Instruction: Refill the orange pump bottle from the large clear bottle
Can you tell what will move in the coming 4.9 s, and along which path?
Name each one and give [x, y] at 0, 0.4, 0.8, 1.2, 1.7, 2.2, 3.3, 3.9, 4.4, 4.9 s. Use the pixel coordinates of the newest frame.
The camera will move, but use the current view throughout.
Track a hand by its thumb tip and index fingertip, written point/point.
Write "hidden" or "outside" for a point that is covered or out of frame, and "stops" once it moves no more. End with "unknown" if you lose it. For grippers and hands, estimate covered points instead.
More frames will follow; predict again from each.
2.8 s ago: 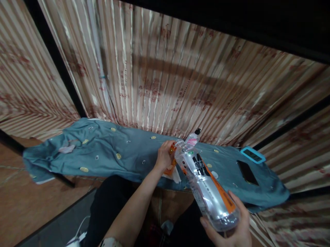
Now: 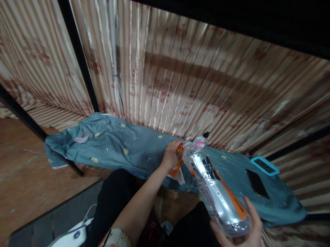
right hand: [212, 214]/[246, 199] [213, 214]/[243, 197] [212, 214]/[246, 198] [212, 217]/[241, 200] [216, 214]/[248, 199] [217, 213]/[248, 199] [218, 212]/[247, 198] stops

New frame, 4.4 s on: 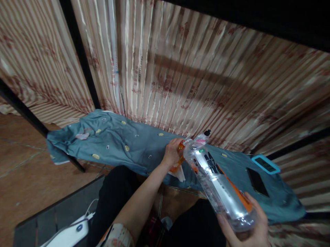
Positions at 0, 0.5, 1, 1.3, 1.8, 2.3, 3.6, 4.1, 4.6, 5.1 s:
right hand: [219, 208]/[249, 194] [220, 208]/[249, 192] [220, 207]/[249, 192] [220, 207]/[249, 193] [220, 207]/[249, 193] [220, 207]/[249, 193] [220, 206]/[248, 193] [223, 203]/[245, 193] [225, 202]/[242, 191] [227, 203]/[247, 189]

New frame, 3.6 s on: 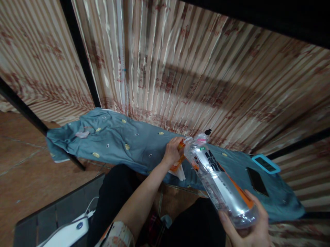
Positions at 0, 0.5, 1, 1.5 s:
right hand: [220, 205]/[249, 192] [223, 202]/[245, 192] [225, 201]/[242, 190] [228, 201]/[247, 188]

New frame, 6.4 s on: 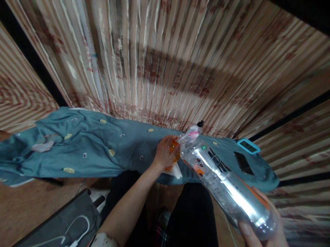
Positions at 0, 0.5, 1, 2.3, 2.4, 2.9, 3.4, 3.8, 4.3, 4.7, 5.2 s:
large clear bottle with silver and orange label: [226, 185] hidden hidden [220, 186] [220, 187] [220, 187] [220, 185] stops

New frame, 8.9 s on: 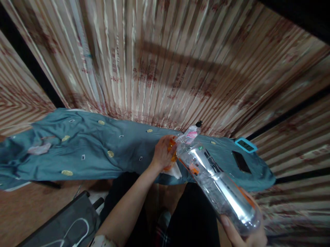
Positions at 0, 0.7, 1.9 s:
right hand: [223, 208]/[242, 190] [226, 209]/[244, 191] [225, 219]/[249, 194]

